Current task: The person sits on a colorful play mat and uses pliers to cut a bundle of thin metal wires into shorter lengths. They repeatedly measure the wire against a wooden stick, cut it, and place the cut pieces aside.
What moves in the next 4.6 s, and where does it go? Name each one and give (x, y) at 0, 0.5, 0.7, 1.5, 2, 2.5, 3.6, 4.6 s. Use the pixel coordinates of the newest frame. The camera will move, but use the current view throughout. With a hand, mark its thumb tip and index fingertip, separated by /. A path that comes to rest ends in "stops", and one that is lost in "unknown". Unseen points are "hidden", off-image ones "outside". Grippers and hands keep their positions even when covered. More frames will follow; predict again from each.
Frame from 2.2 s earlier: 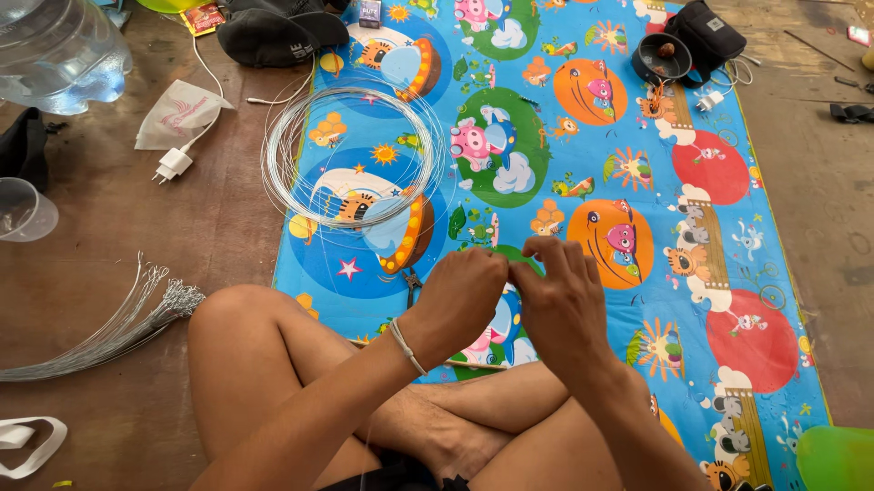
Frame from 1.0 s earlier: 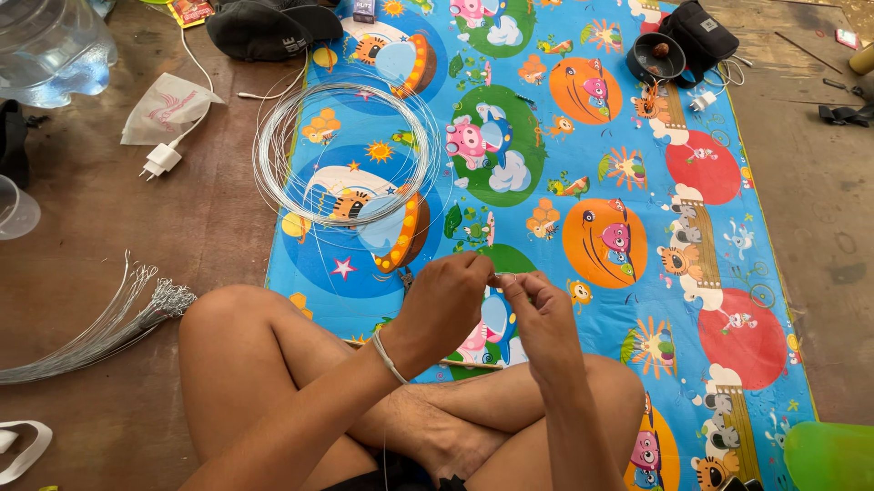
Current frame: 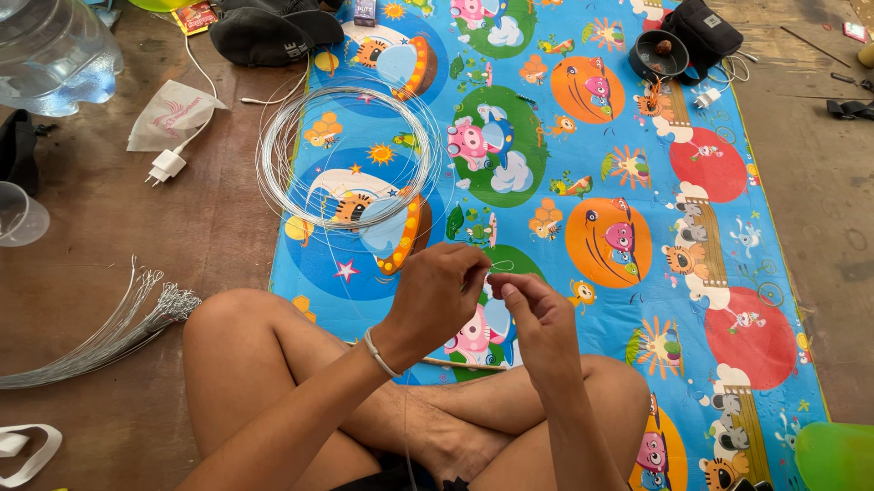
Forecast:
single thin wire with looped end: (486, 276) (486, 281) (491, 283) (493, 286) (493, 284) (482, 288) (415, 317) (414, 324)
left hand: (485, 270)/(483, 270) (488, 284)/(488, 282) (490, 294)/(486, 292) (490, 291)/(482, 288) (478, 299)/(484, 294) (480, 288)/(484, 291) (454, 282)/(459, 285) (436, 291)/(443, 294)
right hand: (503, 289)/(490, 277) (492, 287)/(499, 276) (502, 293)/(508, 286) (501, 293)/(503, 279) (492, 297)/(485, 301) (490, 292)/(497, 283) (404, 331)/(430, 299) (455, 328)/(470, 314)

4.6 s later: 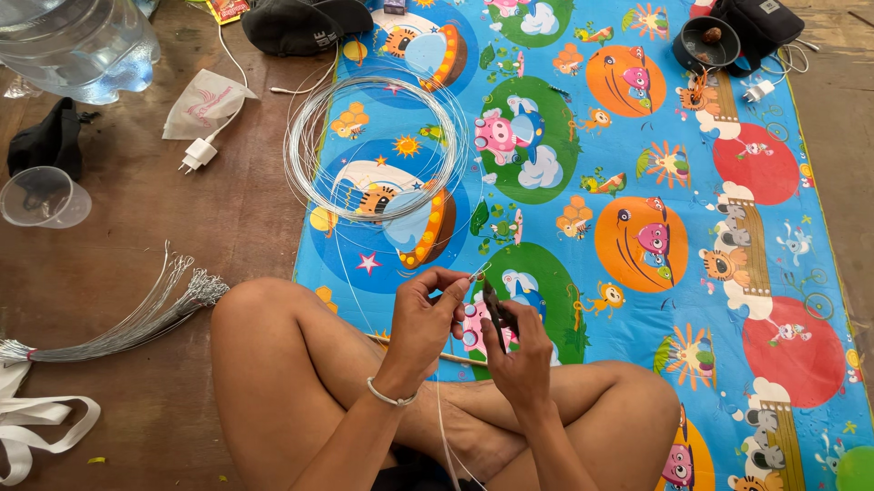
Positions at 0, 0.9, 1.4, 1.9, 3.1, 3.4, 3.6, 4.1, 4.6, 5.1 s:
dark-handled pliers: (494, 311) (487, 312) (493, 280) hidden (515, 286) stops
single thin wire with looped end: (444, 314) (444, 324) (434, 318) (476, 268) (452, 259) (436, 269) (437, 274) (433, 269) (413, 278) (418, 275)
left hand: (467, 281)/(474, 284) (463, 283)/(469, 288) (447, 270)/(452, 272) (450, 236)/(460, 229) (349, 217)/(304, 209) (460, 290)/(474, 281) (458, 283)/(465, 282) (453, 280)/(455, 277) (457, 285)/(450, 287) (451, 280)/(454, 280)
right hand: (485, 319)/(502, 305) (480, 320)/(501, 306) (487, 292)/(506, 287) (460, 270)/(453, 249) (489, 285)/(484, 300) (478, 292)/(472, 307) (477, 290)/(475, 289) (474, 285)/(471, 293) (461, 296)/(458, 290) (465, 297)/(463, 284)

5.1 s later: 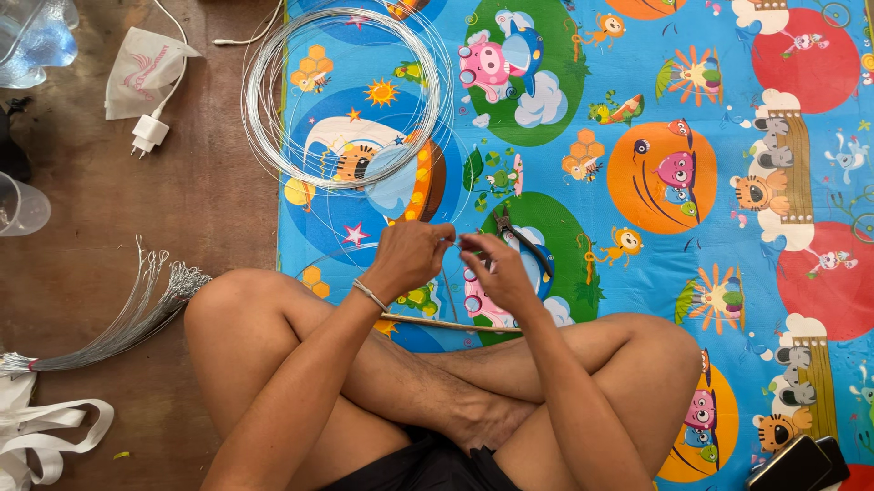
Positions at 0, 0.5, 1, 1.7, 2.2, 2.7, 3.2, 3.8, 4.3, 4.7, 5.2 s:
dark-handled pliers: (519, 243) (511, 246) (460, 262) (458, 256) (459, 254) (466, 250) (468, 249) (467, 252) (516, 248) (514, 261) (520, 254)
single thin wire with looped end: (410, 239) (401, 213) (410, 206) (413, 208) (413, 210) (410, 208) (411, 215) (408, 217) (142, 246) (145, 427) (156, 444)
left hand: (446, 243)/(450, 242) (430, 214)/(436, 215) (445, 203)/(447, 204) (449, 208)/(450, 210) (449, 209)/(450, 211) (444, 208)/(446, 210) (445, 217)/(447, 220) (443, 219)/(446, 224) (264, 220)/(266, 220) (209, 360)/(208, 355) (225, 406)/(222, 394)
right hand: (464, 257)/(462, 242) (502, 276)/(529, 258) (471, 267)/(451, 270) (468, 262)/(448, 265) (467, 261)/(451, 268) (472, 260)/(461, 268) (471, 262)/(465, 257) (467, 262)/(465, 267) (497, 267)/(535, 258) (462, 275)/(479, 244) (453, 285)/(453, 246)

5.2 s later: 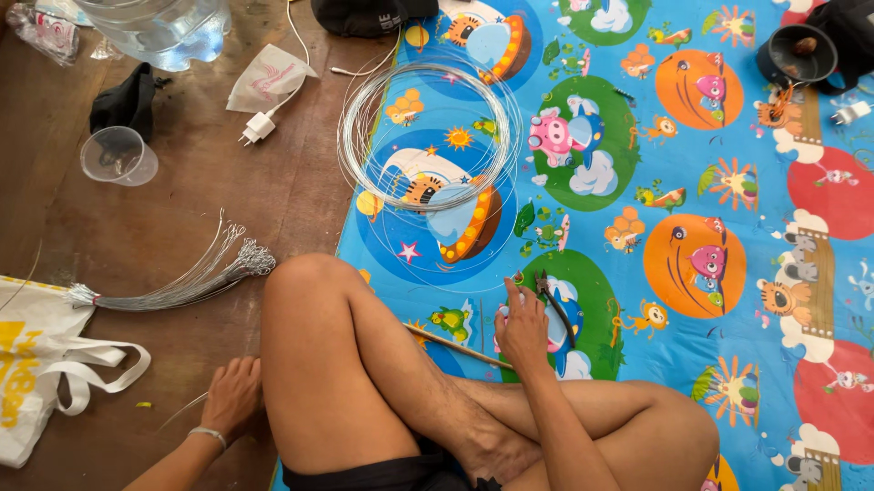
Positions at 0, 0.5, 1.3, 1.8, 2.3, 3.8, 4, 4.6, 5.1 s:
thin wooden stick: (464, 349) (467, 349) (424, 274) (442, 296) (445, 295) (424, 264) (439, 269) (523, 282) (455, 230)
single thin wire with looped end: (195, 401) (233, 356) hidden hidden hidden hidden hidden hidden hidden
coil of silver wire: (427, 136) (427, 136) (427, 136) (427, 136) (427, 136) (451, 131) (452, 133) (462, 132) (461, 135)
left hand: (260, 384)/(260, 372) (165, 374)/(95, 381) (424, 247)/(426, 242) (432, 265)/(436, 257) (440, 265)/(446, 257) (430, 247)/(429, 233) (441, 249)/(438, 232) (535, 295)/(546, 295) (463, 244)/(478, 227)
right hand: (500, 316)/(508, 279) (468, 355)/(470, 336) (532, 267)/(542, 266) (508, 282)/(503, 283) (537, 221)/(525, 234) (788, 338)/(788, 328) (736, 323)/(733, 314) (867, 367)/(843, 368) outside

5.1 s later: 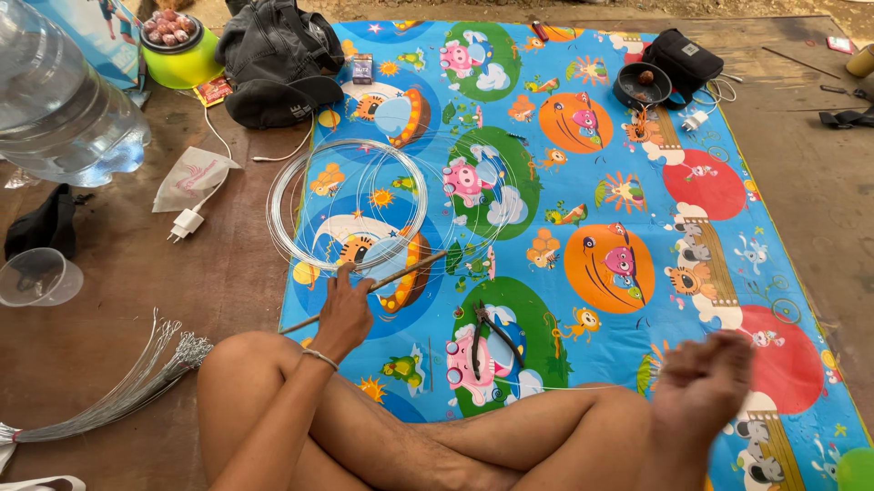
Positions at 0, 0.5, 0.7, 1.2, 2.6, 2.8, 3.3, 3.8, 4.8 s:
thin wooden stick: (363, 292) (478, 364) (487, 373) (475, 333) (436, 320) (437, 320) (358, 300) (325, 307) (311, 313)
left hand: (361, 300)/(373, 282) (476, 375)/(486, 356) (477, 395)/(485, 376) (488, 327)/(499, 308) (432, 299)/(458, 296) (430, 299)/(456, 301) (241, 214)/(272, 224) (144, 210)/(157, 218) (132, 213)/(147, 220)
right hand: (744, 344)/(723, 345) (526, 328)/(512, 323) (512, 343)/(501, 341) (473, 346)/(474, 331) (462, 342)/(455, 329) (456, 343)/(454, 329) (455, 365)/(451, 357) (468, 378)/(464, 373) (462, 385)/(454, 377)

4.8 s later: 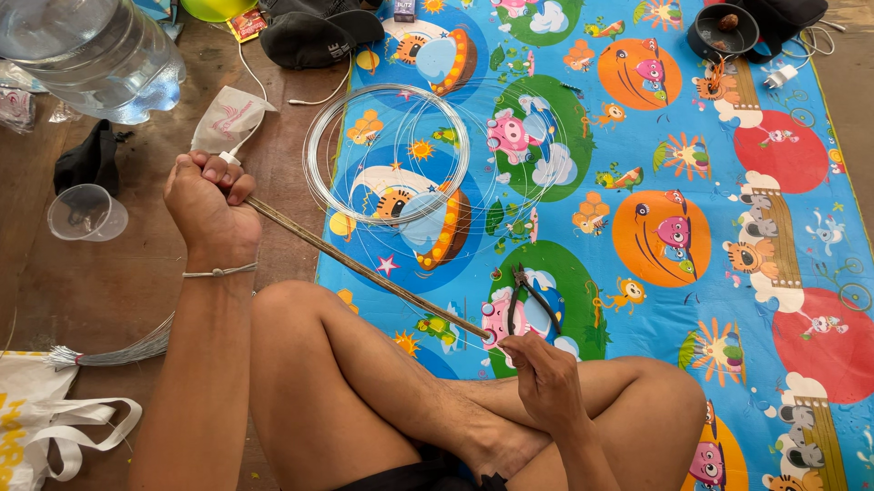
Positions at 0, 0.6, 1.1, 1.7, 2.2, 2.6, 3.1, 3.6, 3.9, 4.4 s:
dark-handled pliers: (529, 300) (529, 300) (529, 300) (529, 300) (534, 299) (510, 277) (501, 267) (499, 266) (499, 268) (535, 284)
thin wooden stick: (358, 266) (400, 379) (438, 410) (396, 376) (372, 265) (376, 274) (369, 279) (372, 282) (371, 285) (268, 275)
left hand: (184, 153)/(199, 161) (425, 232)/(430, 249) (488, 287)/(506, 312) (504, 238)/(499, 262) (467, 238)/(458, 241) (468, 258)/(458, 262) (469, 264)/(457, 268) (473, 265)/(461, 270) (471, 267)/(458, 271) (397, 285)/(396, 288)
right hand: (512, 349)/(504, 341) (483, 337)/(478, 331) (513, 294)/(511, 288) (566, 254)/(575, 240) (521, 341)/(542, 311) (489, 311)/(494, 300) (480, 301)/(488, 290) (478, 297)/(484, 301) (481, 297)/(488, 303) (521, 310)/(547, 305)

